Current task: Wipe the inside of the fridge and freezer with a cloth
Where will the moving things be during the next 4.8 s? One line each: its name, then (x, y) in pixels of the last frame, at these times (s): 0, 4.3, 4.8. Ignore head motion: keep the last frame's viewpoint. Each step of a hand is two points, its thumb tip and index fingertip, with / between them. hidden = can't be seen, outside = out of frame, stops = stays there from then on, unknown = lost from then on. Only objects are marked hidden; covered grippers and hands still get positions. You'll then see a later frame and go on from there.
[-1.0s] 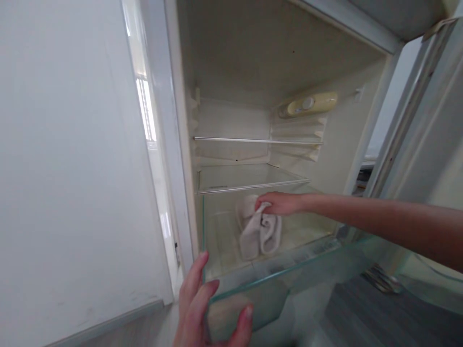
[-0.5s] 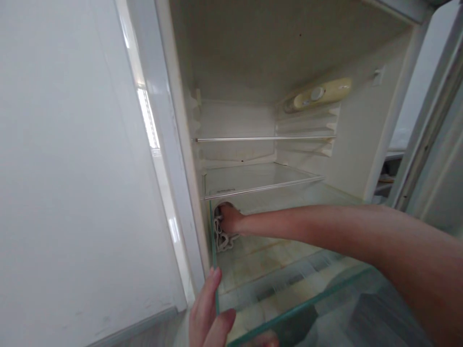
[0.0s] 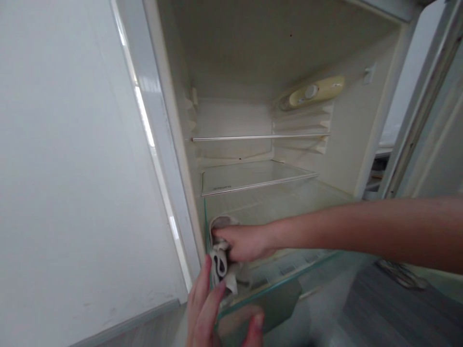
white cleaning cloth: hidden (362, 213) (248, 268)
clear plastic fridge drawer: (282, 241) (273, 242) (273, 236)
left hand: (237, 306)/(221, 282) (239, 268)/(227, 278) (235, 266)/(230, 259)

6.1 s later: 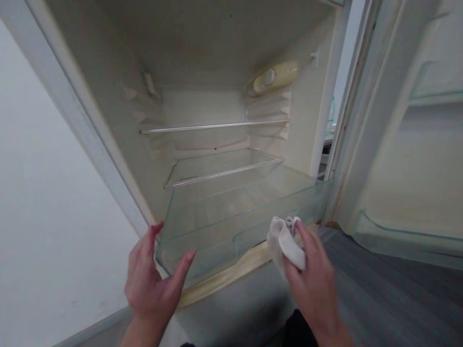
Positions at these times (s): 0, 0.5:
white cleaning cloth: (285, 243) (256, 231)
clear plastic fridge drawer: (240, 220) (235, 208)
left hand: (188, 249)/(149, 227) (180, 240)/(143, 235)
right hand: (294, 252)/(297, 226) (260, 233)/(266, 206)

